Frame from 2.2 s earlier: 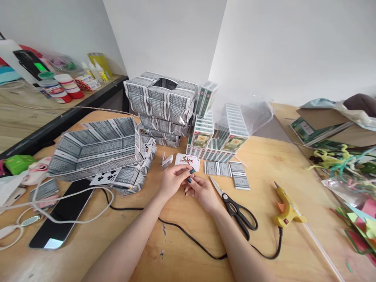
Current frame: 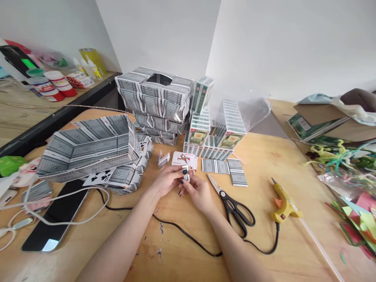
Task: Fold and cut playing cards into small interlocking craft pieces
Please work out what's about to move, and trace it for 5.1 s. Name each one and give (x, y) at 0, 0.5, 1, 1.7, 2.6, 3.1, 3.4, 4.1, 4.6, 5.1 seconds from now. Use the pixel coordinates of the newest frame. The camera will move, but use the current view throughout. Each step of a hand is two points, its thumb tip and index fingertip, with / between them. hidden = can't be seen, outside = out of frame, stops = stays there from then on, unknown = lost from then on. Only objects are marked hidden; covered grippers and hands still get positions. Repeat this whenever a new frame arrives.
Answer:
right hand: (183, 182)/(183, 185) (184, 181)/(181, 182) (183, 183)/(185, 193) (188, 178)/(186, 190) (186, 182)/(181, 184) (186, 183)/(180, 183) (185, 183)/(179, 181) (187, 180)/(183, 185) (188, 178)/(188, 183) (189, 180)/(188, 184)

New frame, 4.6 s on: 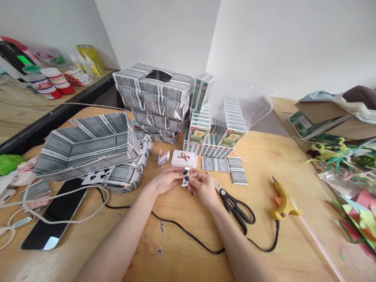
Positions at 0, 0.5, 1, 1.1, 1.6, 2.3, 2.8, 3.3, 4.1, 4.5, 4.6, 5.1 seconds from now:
folded playing card piece: (186, 177) (186, 178) (187, 175) (187, 175) (186, 174) (187, 174) (188, 173) (188, 174) (195, 170) (195, 170) (195, 171) (193, 173)
left hand: (188, 174)/(195, 173) (189, 175)/(194, 172) (189, 169)/(195, 162) (188, 169)/(194, 161) (188, 169)/(192, 162) (190, 169)/(194, 162) (188, 169)/(193, 162) (189, 169)/(195, 162) (191, 170)/(192, 167) (193, 173)/(191, 170) (193, 173)/(191, 170) (190, 173)/(192, 167)
right hand: (188, 177)/(188, 181) (189, 179)/(188, 182) (191, 175)/(189, 181) (190, 175)/(187, 180) (185, 181)/(182, 174) (185, 181)/(186, 178) (186, 180)/(185, 181) (186, 180)/(183, 185) (199, 171)/(198, 164) (200, 170)/(197, 166) (200, 169)/(197, 167) (199, 169)/(196, 172)

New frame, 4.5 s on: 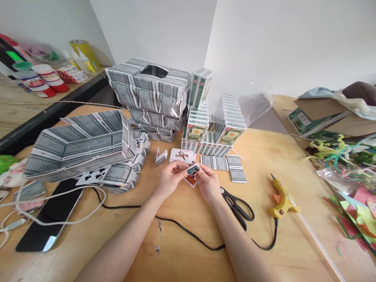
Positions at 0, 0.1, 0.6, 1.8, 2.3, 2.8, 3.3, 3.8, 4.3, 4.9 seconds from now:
folded playing card piece: (193, 169) (193, 170) (191, 172) (187, 178) (188, 179) stops
left hand: (191, 171)/(188, 168) (191, 172)/(189, 169) (188, 172)/(190, 166) (186, 170)/(185, 177) stops
right hand: (198, 168)/(195, 165) (198, 168)/(195, 166) (197, 168)/(194, 170) (192, 171)/(190, 174) (193, 171)/(191, 177) (193, 171)/(193, 178) (195, 170)/(193, 176) (194, 172)/(196, 179) stops

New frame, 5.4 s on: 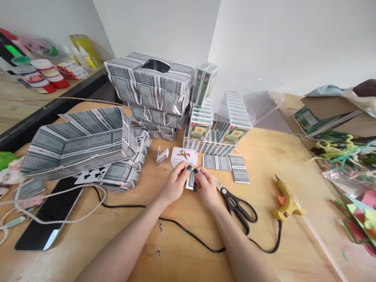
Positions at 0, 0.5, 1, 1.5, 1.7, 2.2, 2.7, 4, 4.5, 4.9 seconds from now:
folded playing card piece: (191, 179) (191, 179) (192, 182) (192, 183) (191, 182) (190, 180) (190, 180) (189, 170) stops
left hand: (192, 170)/(189, 176) (189, 166)/(188, 178) (193, 172)/(194, 180) (194, 172)/(192, 181) (193, 171)/(190, 181) (191, 169)/(186, 179) (190, 168)/(189, 178) (190, 168)/(190, 164) stops
right hand: (196, 171)/(196, 179) (195, 172)/(197, 179) (195, 173)/(201, 181) (194, 173)/(201, 181) (194, 172)/(200, 181) (192, 174)/(195, 183) (193, 174)/(197, 184) (196, 169)/(196, 170) (193, 173)/(191, 172) (192, 174)/(190, 177)

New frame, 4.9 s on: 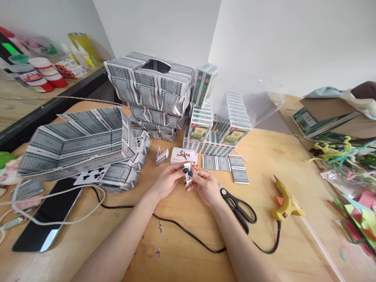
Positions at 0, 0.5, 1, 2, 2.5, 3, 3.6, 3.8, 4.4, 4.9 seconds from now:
left hand: (188, 171)/(193, 164) (189, 170)/(193, 166) (190, 169)/(195, 167) (187, 165)/(195, 164) (186, 164)/(193, 165) (183, 162)/(189, 163) (188, 165)/(192, 162) (183, 163)/(191, 169) (185, 167)/(182, 176) (186, 168)/(185, 175)
right hand: (192, 175)/(190, 177) (190, 174)/(186, 179) (190, 173)/(188, 179) (186, 176)/(188, 185) (184, 178)/(186, 186) (184, 181)/(183, 189) (188, 175)/(184, 179) (192, 172)/(184, 179) (186, 175)/(184, 181) (240, 216)/(238, 205)

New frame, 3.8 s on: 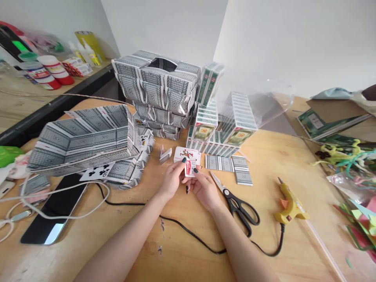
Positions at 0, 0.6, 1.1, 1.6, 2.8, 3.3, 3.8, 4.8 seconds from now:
black-handled scissors: (233, 201) (233, 201) (233, 203) (233, 207) (201, 210) stops
left hand: (187, 162)/(194, 168) (189, 166)/(185, 175) (189, 167)/(188, 174) (189, 167)/(187, 178) (190, 169)/(189, 177) (189, 171)/(187, 181) stops
right hand: (195, 171)/(187, 178) (190, 174)/(187, 180) (243, 217)/(241, 206) (238, 215)/(238, 221) (205, 224)/(197, 224) (204, 219)/(195, 221) (207, 222)/(196, 222) (209, 222)/(196, 220)

